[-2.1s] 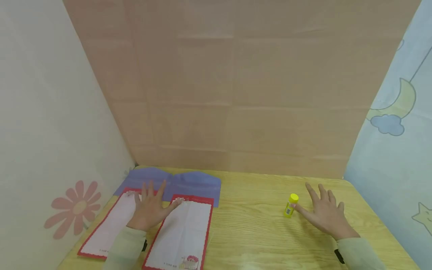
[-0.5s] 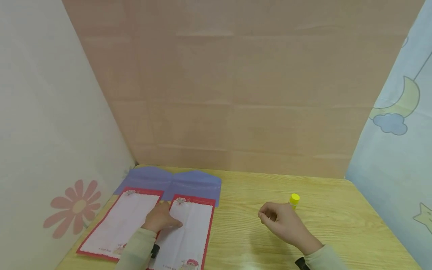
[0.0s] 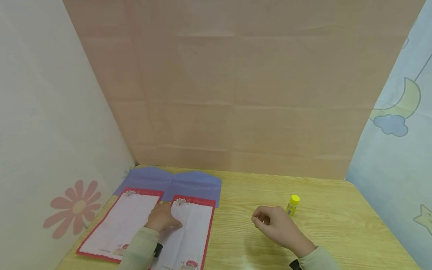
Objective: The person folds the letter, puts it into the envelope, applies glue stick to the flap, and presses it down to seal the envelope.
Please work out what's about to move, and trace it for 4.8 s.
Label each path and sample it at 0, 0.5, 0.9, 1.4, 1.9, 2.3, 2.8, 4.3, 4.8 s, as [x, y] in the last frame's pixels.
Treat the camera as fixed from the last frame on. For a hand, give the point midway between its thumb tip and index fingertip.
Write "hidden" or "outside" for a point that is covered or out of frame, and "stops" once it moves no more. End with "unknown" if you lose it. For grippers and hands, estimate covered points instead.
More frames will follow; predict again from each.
red-bordered letter paper: [184, 235] [186, 235] [187, 225] [216, 212] [231, 204] [237, 205] [242, 219] [236, 218] [236, 226]
left hand: [176, 221] [176, 218] [180, 203] [203, 192] [209, 199] [211, 205] [214, 206] [229, 207] [237, 209]
right hand: [256, 224] [253, 225] [252, 225] [248, 213] [260, 213] [265, 207] [266, 207] [253, 209] [239, 215]

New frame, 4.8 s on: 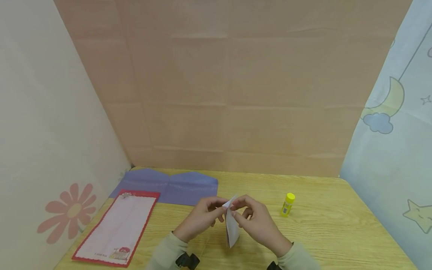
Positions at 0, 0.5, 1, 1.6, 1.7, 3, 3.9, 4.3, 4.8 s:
red-bordered letter paper: [232, 224] [234, 223] [238, 219] [244, 231] [244, 232] [233, 235] [226, 230] [228, 232] [229, 236]
left hand: [233, 208] [233, 208] [231, 209] [232, 217] [233, 219] [230, 212] [228, 216] [235, 224] [236, 223]
right hand: [235, 213] [234, 214] [248, 205] [247, 209] [246, 210] [238, 221] [243, 223] [240, 225] [240, 226]

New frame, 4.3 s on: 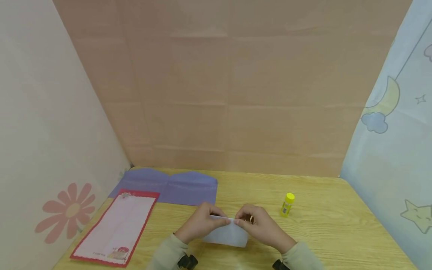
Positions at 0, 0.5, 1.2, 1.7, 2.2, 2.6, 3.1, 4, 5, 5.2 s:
red-bordered letter paper: [226, 232] [227, 236] [232, 221] [234, 221] [237, 218] [238, 220] [237, 221] stops
purple envelope: [190, 189] [190, 189] [190, 189] [190, 189] [190, 189] [190, 189] [190, 189] [203, 204] [211, 215] [211, 215]
left hand: [233, 224] [234, 223] [219, 220] [217, 223] [214, 214] [197, 207] [195, 210] [208, 233] [208, 225] [207, 225]
right hand: [238, 225] [238, 226] [248, 216] stops

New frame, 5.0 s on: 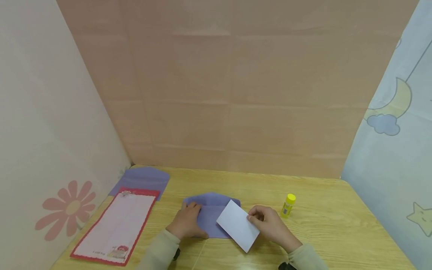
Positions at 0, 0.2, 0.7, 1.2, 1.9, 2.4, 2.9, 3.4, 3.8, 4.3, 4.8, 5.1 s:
red-bordered letter paper: [238, 226] [237, 226] [238, 227] [240, 210] [246, 191] [243, 196] [237, 200] [237, 202] [239, 201] [250, 186] stops
purple envelope: [212, 216] [212, 216] [212, 216] [214, 216] [225, 217] [228, 219] [229, 220] [231, 221] [232, 221] [233, 197] [231, 196] [229, 195]
left hand: [208, 225] [208, 225] [208, 226] [208, 225] [215, 223] [218, 223] [220, 222] [220, 223] [221, 216] [214, 210] [220, 208] [217, 207]
right hand: [252, 221] [252, 221] [252, 225] [256, 214] [260, 203] [257, 203] [252, 209] [251, 216] [253, 215] [261, 204] [258, 206] [260, 203]

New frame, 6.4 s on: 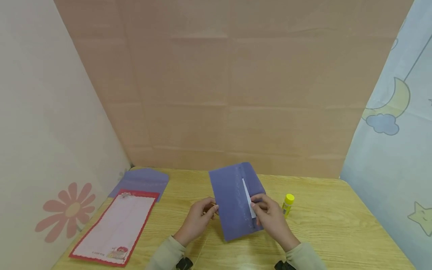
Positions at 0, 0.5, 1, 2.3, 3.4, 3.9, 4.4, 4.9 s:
purple envelope: [237, 202] [238, 201] [238, 203] [237, 208] [237, 214] [233, 220] [229, 214] [229, 214]
left hand: [223, 211] [225, 212] [225, 215] [226, 215] [210, 199] [210, 207] [203, 212] [206, 220]
right hand: [254, 205] [251, 209] [252, 209] [251, 208] [249, 212] [245, 218] [249, 219] [248, 227]

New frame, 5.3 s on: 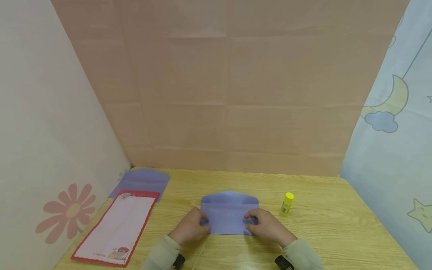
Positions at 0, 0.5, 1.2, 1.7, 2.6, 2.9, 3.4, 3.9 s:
yellow glue stick: [287, 204] [287, 204] [287, 204] [287, 204] [278, 206] [260, 212] [234, 227] [232, 226]
left hand: [211, 229] [212, 229] [213, 228] [213, 226] [216, 224] [228, 218] [238, 215] [234, 213]
right hand: [249, 227] [249, 229] [271, 198] [291, 195] [278, 210] [259, 215] [236, 234] [234, 235]

